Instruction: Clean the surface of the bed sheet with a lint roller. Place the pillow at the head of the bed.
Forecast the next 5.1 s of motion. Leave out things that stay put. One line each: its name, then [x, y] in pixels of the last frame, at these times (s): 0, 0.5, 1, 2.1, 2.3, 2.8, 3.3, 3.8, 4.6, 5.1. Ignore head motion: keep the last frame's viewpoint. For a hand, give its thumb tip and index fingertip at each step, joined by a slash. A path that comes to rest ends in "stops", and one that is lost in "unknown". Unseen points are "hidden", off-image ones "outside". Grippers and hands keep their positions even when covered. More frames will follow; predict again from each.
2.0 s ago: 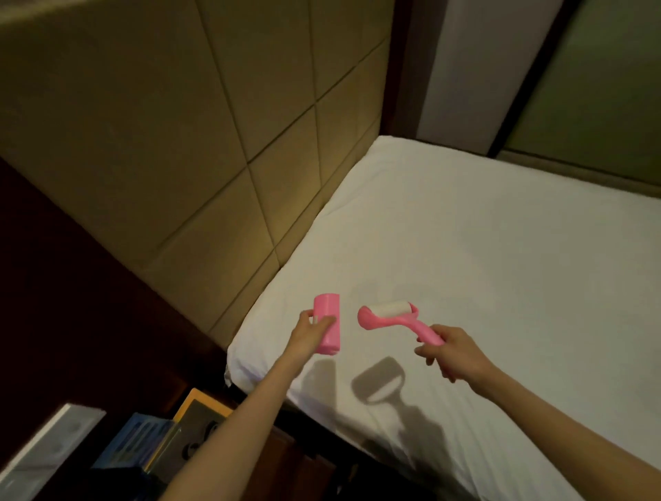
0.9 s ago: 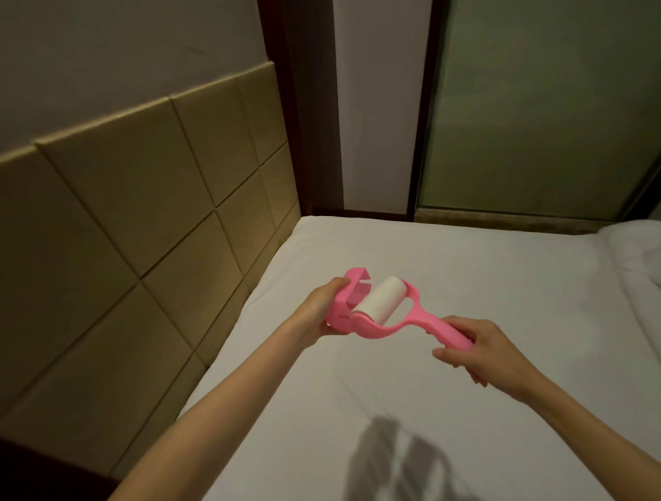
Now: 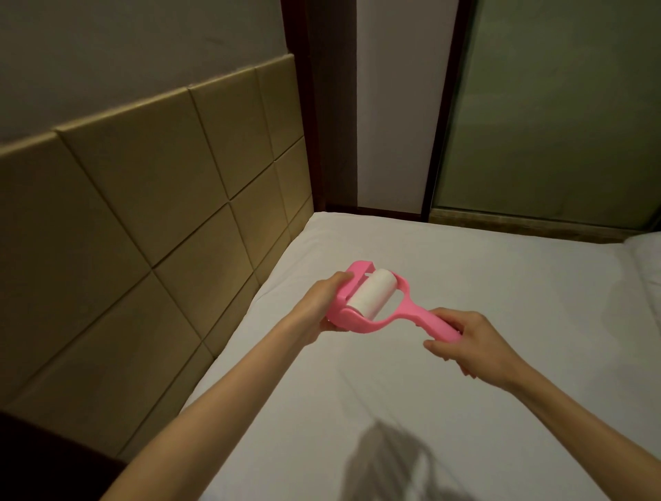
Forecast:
pink lint roller: [393, 306] [386, 314] [368, 327] outside outside outside outside outside hidden hidden
pink lint roller cover: [350, 291] [349, 301] [324, 330] outside outside outside outside outside hidden hidden
left hand: [351, 274]/[354, 285] [352, 290]/[358, 278] [333, 311]/[344, 294] outside outside outside outside [258, 428]/[265, 427] [498, 432]/[495, 423] [646, 428]/[648, 423]
right hand: [429, 342]/[416, 326] [422, 355]/[411, 337] [404, 373]/[388, 356] outside/[279, 499] outside outside [267, 489]/[262, 496] [339, 431]/[335, 436] [629, 483]/[617, 482] outside

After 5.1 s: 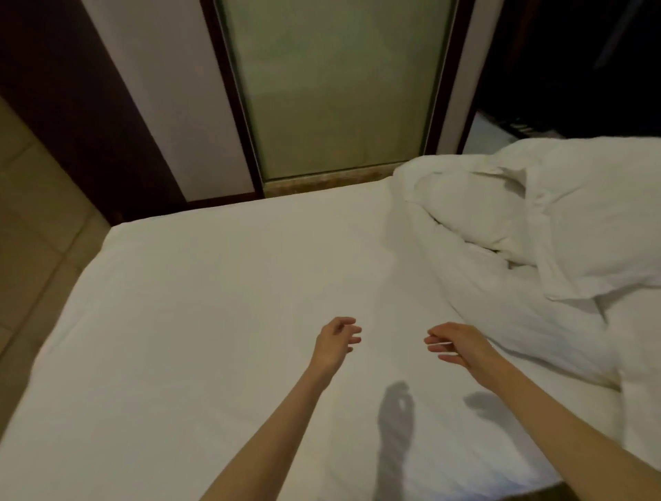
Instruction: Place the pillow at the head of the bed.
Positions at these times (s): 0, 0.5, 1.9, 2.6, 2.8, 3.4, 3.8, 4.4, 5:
wrinkled white pillow: [596, 215] [596, 215] outside [640, 198] [642, 193] [530, 195] [363, 246] [287, 290] [107, 256]
left hand: [352, 329]/[357, 323] [357, 295]/[366, 294] [587, 182]/[541, 186] [551, 190]/[532, 196] [558, 173]/[546, 174] [433, 155]/[433, 154] [246, 210]/[244, 215] [117, 265]/[109, 259] outside
right hand: [434, 331]/[429, 335] [446, 299]/[441, 301] outside outside outside [554, 134]/[553, 137] [388, 166]/[395, 165] [307, 181]/[311, 175] [162, 174]/[175, 167]

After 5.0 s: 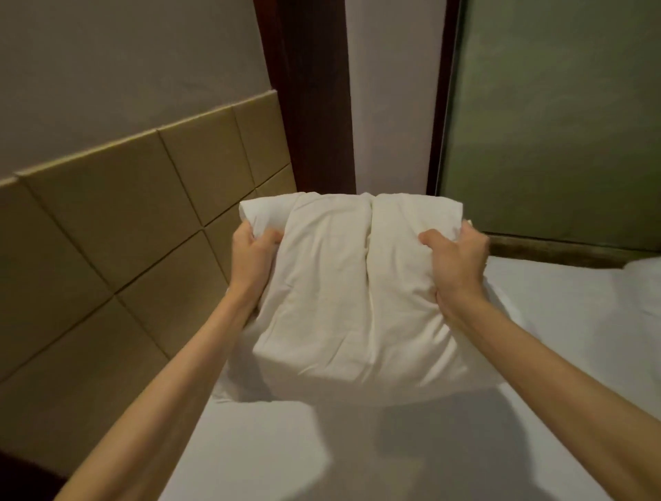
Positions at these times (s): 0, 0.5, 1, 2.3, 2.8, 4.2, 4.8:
wrinkled white pillow: [356, 294] [305, 228] [311, 224] [312, 271] [310, 276] stops
left hand: [279, 235]/[284, 227] [256, 178]/[258, 163] [277, 194]/[270, 191] [267, 268]/[263, 267] [272, 252]/[269, 246] [258, 270]/[260, 275] [263, 256]/[271, 259]
right hand: [419, 233]/[428, 228] [336, 190]/[352, 172] [334, 202]/[341, 199] [317, 282]/[335, 284] [336, 279]/[353, 270] [332, 277]/[331, 284] [330, 270]/[327, 272]

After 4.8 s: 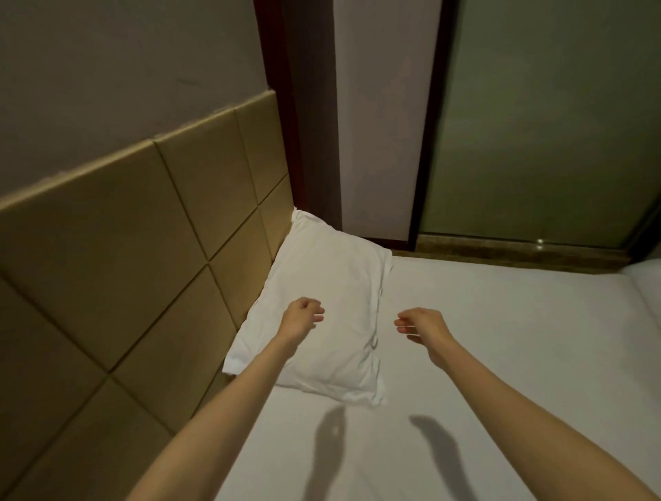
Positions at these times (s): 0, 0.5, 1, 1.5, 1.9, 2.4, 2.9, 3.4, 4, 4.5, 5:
left hand: [314, 304]/[321, 306] [374, 356]/[380, 356] outside outside outside outside outside outside outside outside outside
right hand: [403, 317]/[398, 319] [470, 355]/[459, 363] outside outside outside outside outside outside unknown

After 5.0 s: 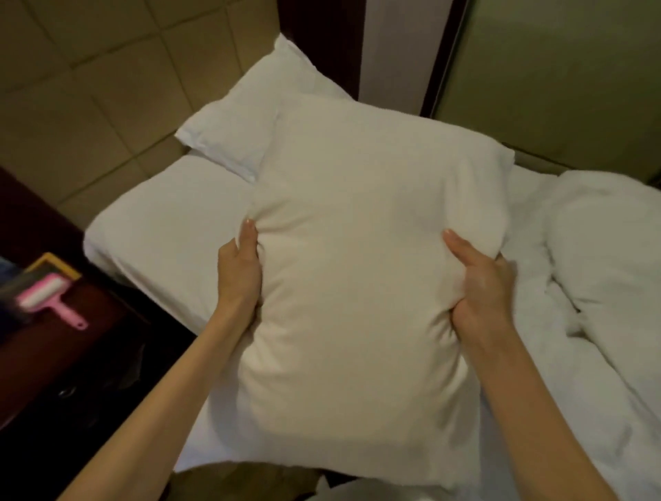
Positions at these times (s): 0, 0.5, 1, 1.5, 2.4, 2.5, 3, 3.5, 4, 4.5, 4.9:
smooth white pillow: [362, 289] [315, 242] [248, 221] [205, 201] [139, 176] [138, 181] [161, 197] [155, 192] [150, 184] [166, 198] [166, 192]
left hand: [245, 218]/[266, 227] [216, 170]/[234, 193] [172, 142]/[189, 160] [135, 126]/[151, 143] [79, 110]/[90, 127] [84, 117]/[93, 133] [102, 168]/[102, 166] [118, 173]/[121, 160] [135, 177]/[132, 164] [160, 193]/[152, 179] [153, 223]/[151, 204]
right hand: [437, 236]/[450, 228] [376, 176]/[386, 178] [294, 155]/[312, 158] [243, 135]/[262, 140] [170, 134]/[185, 143] [168, 144]/[186, 156] [198, 181]/[207, 200] [178, 216]/[175, 220] [164, 156]/[178, 151] [175, 185]/[186, 174] [178, 158]/[178, 147]

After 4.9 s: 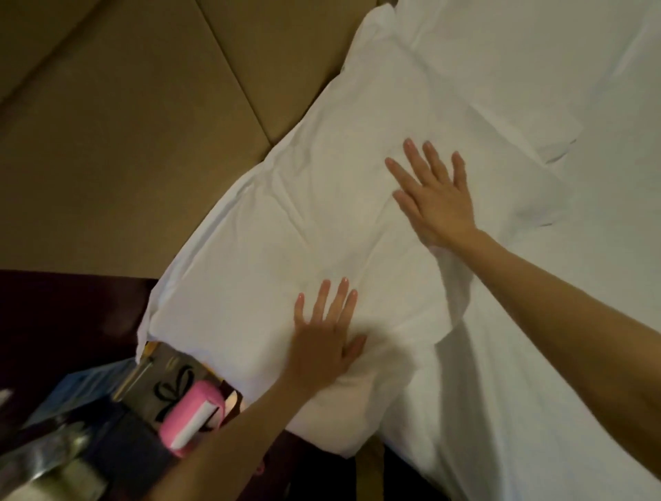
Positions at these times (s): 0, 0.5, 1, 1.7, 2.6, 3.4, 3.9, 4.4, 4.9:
smooth white pillow: [346, 232] [347, 240] [353, 246] [339, 254] [331, 256] [344, 268] [352, 269] [340, 277] [323, 269]
left hand: [360, 332]/[349, 289] [391, 241]/[385, 196] [292, 198]/[273, 176] [361, 362]/[330, 298] [312, 387]/[309, 345] [320, 391]/[269, 363] [320, 414]/[292, 404] [303, 445]/[250, 417] [386, 381]/[352, 322]
right hand: [401, 189]/[396, 157] [501, 198]/[516, 185] [415, 245]/[444, 226] [403, 283]/[432, 266] [349, 362]/[393, 348] [415, 351]/[424, 350] [407, 339]/[399, 340] [414, 315]/[441, 291] [436, 256]/[471, 226]

